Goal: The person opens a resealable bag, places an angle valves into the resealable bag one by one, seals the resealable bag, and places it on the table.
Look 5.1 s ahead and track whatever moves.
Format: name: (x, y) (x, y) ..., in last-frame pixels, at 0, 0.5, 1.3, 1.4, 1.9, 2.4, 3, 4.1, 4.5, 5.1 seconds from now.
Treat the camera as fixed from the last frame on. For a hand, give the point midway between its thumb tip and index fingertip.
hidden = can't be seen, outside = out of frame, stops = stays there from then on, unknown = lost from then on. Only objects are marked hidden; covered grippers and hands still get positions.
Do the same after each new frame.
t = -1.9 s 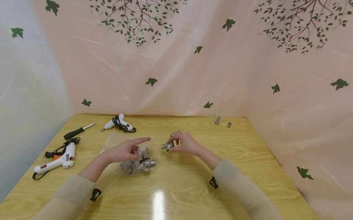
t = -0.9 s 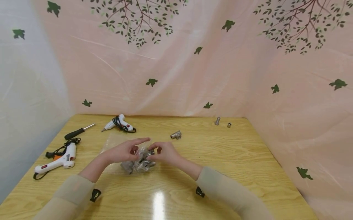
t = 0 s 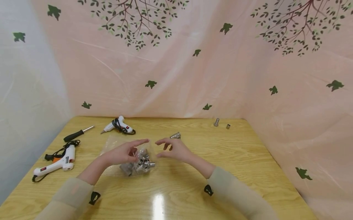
metal angle valve: (175, 136) (175, 136) (175, 136) (176, 137) (175, 136) (176, 138) (167, 143) (145, 151) (142, 152) (142, 153)
right hand: (158, 149) (176, 137) (179, 134) (178, 134) (177, 136) (177, 137) (168, 144) (148, 153) (148, 155) (150, 143)

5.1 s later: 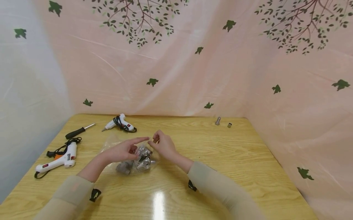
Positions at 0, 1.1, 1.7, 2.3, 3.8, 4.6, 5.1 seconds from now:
clear resealable bag: (130, 156) (144, 155) (164, 137) (176, 140) (177, 141) (176, 141) (172, 140)
left hand: (145, 147) (145, 166) (142, 114) (161, 115) (161, 121) (159, 123) (153, 121)
right hand: (152, 141) (160, 133) (183, 109) (195, 113) (164, 119) (166, 123) (178, 121)

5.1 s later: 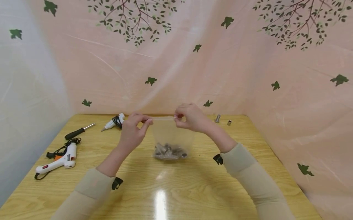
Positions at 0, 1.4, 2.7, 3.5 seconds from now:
clear resealable bag: (172, 139) (167, 138) (170, 140) (165, 151)
left hand: (152, 121) (145, 118) (165, 149) (161, 155)
right hand: (177, 120) (192, 127) (190, 123) (179, 137)

